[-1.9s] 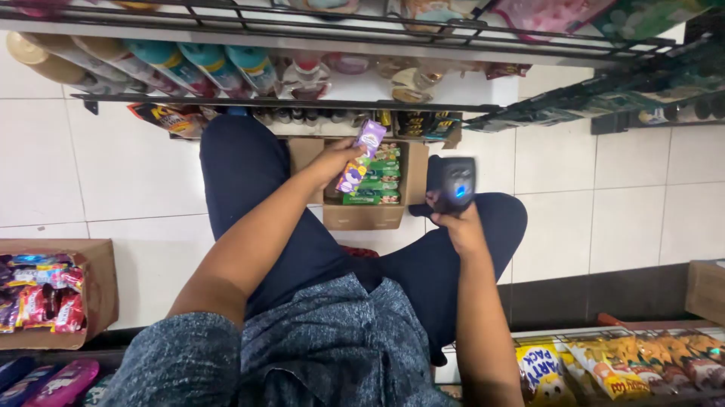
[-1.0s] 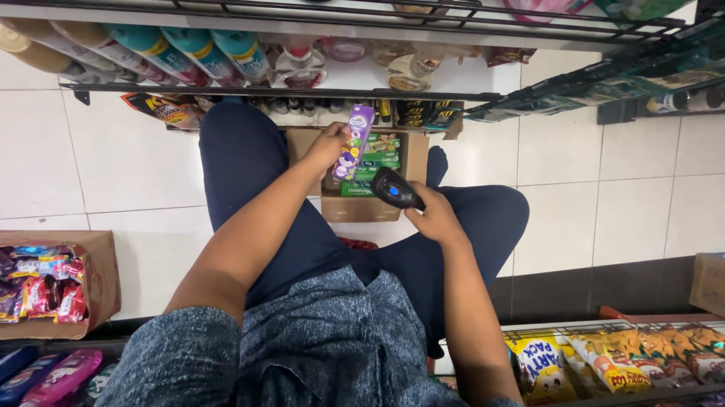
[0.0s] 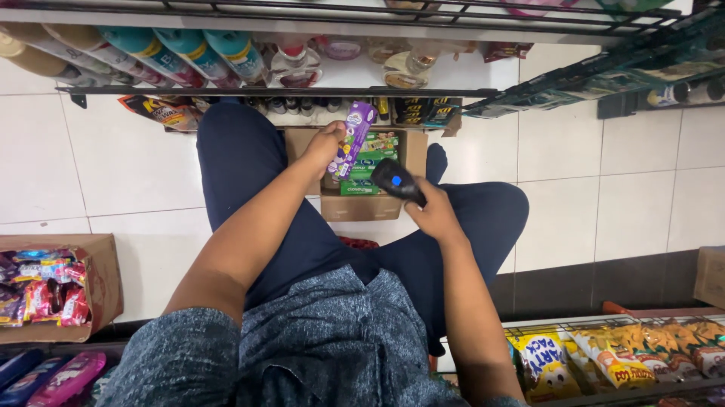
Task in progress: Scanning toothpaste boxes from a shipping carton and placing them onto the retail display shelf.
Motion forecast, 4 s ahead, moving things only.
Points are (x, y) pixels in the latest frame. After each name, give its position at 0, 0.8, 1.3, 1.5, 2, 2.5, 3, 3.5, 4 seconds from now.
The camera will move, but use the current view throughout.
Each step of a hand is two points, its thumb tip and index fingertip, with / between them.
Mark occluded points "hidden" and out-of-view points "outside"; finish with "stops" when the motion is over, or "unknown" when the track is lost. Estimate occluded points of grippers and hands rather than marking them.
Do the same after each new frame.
purple toothpaste box: (352, 140) (366, 137) (366, 139) (374, 150) (435, 162) outside hidden hidden hidden
black handheld barcode scanner: (398, 183) (480, 62) (492, 67) stops
left hand: (344, 125)/(352, 130) (363, 125)/(374, 135) (359, 122)/(375, 135) (369, 143)/(375, 135) (421, 173)/(430, 143) unknown
right hand: (407, 206)/(406, 182) (476, 73)/(486, 58) (469, 100)/(492, 90) (426, 165)/(445, 146) (447, 217)/(466, 188) outside unknown

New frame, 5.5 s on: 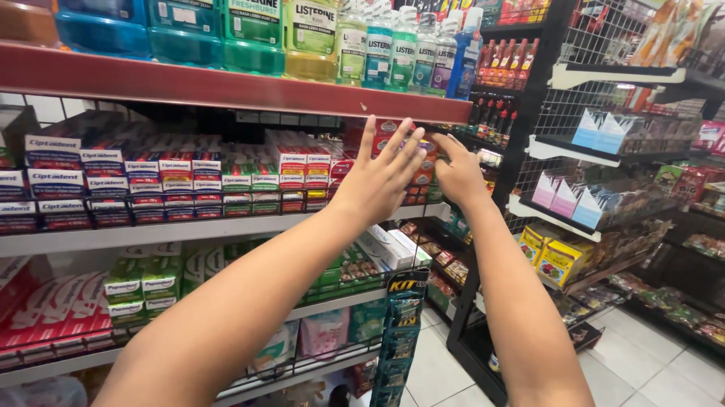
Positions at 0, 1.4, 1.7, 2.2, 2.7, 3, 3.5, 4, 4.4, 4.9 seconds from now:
purple toothpaste box: (428, 147) hidden (406, 147) hidden hidden hidden hidden hidden hidden hidden
left hand: (402, 189)/(422, 147) (396, 172)/(406, 142) (380, 151)/(361, 141) (383, 155)/(362, 140) (379, 152)/(361, 137) (378, 152)/(358, 139) (384, 155)/(361, 142) (383, 153)/(361, 143) (379, 151)/(361, 146) (376, 152)/(357, 144)
right hand: (440, 160)/(433, 135) (437, 159)/(436, 132) (424, 146)/(427, 130) (405, 153)/(402, 121) (399, 158)/(403, 125) (397, 159)/(403, 125) (398, 160)/(398, 137) stops

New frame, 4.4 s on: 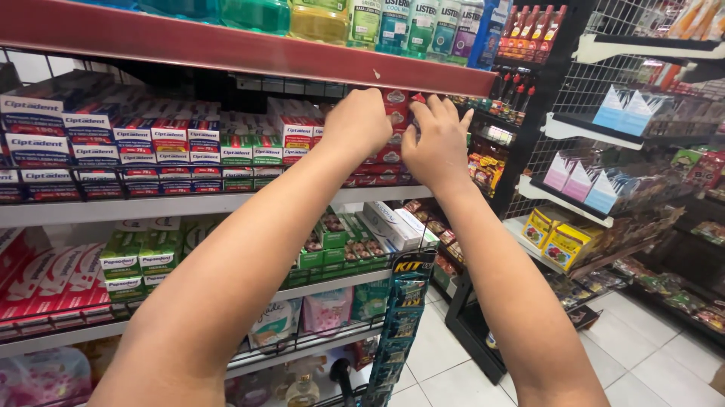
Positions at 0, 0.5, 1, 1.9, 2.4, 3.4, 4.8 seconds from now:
left hand: (396, 120)/(377, 114) (393, 121)/(373, 112) (389, 123)/(379, 122) (393, 128)/(384, 122) (394, 145)/(368, 84) outside outside
right hand: (409, 130)/(412, 107) (413, 132)/(413, 107) (406, 131)/(410, 103) (418, 133)/(423, 106) (418, 141)/(426, 99) outside outside

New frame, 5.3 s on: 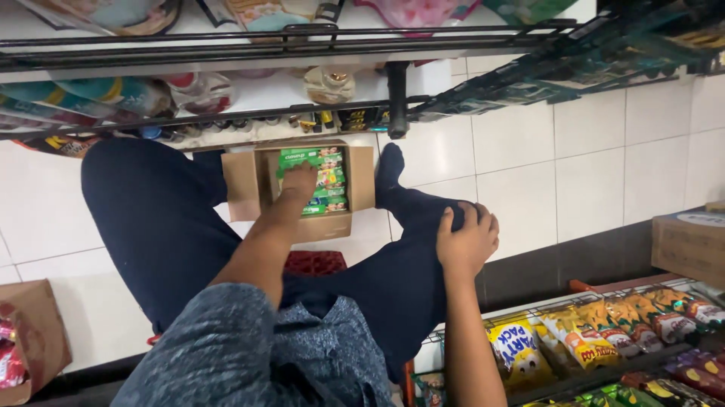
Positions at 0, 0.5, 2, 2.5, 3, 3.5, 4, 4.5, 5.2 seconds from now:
black handheld barcode scanner: (397, 96) (397, 96) (329, 228) (304, 239) (301, 242) (280, 231) (314, 210) (271, 186) (284, 184)
green and yellow toothpaste box: hidden (296, 170) (291, 155) (290, 158) (295, 151) (278, 154) (306, 197) (321, 194) (339, 189)
left hand: (311, 176)/(311, 170) (293, 176)/(290, 158) (295, 170)/(285, 148) (299, 178)/(282, 150) (299, 181)/(278, 149) (283, 181)/(262, 157) (305, 195)/(315, 190) (323, 185)/(335, 188) (315, 181)/(323, 173)
right hand: (449, 210)/(464, 204) (415, 156)/(440, 134) (336, 232)/(346, 209) (327, 247)/(328, 222) (330, 251)/(329, 223) (318, 230)/(318, 205) (335, 211)/(338, 183) (318, 247)/(313, 213) (364, 211)/(369, 193)

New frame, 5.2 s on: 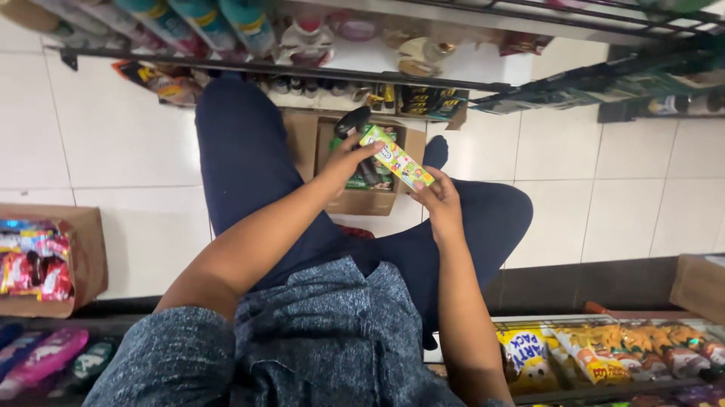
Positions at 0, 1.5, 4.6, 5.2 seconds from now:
black handheld barcode scanner: (359, 138) (359, 152) hidden outside
right hand: (417, 185)/(423, 169) (418, 179)/(437, 153) unknown

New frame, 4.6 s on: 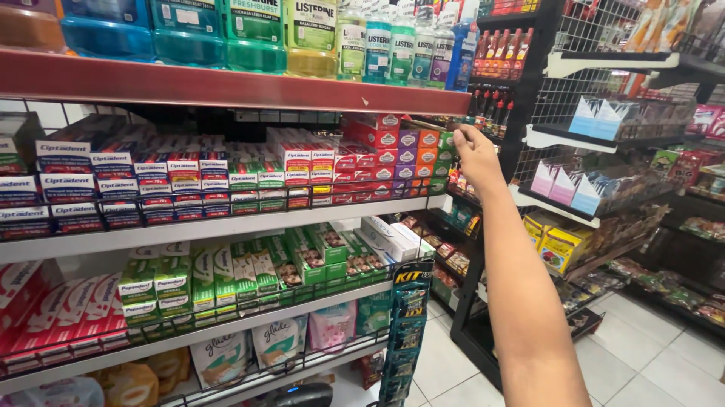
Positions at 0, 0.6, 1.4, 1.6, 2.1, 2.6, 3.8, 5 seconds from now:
black handheld barcode scanner: hidden (305, 381) (372, 259) (374, 268) (349, 302) (325, 306) (320, 313) outside
green and yellow toothpaste box: (442, 124) (496, 175) (393, 291) (393, 299) (507, 193) (451, 138) (431, 126) hidden
right hand: (456, 133)/(451, 127) (529, 204)/(528, 195) (429, 344)/(423, 345) (424, 357)/(460, 312) (534, 240)/(557, 225) (473, 148)/(486, 141) (439, 134)/(438, 130) outside

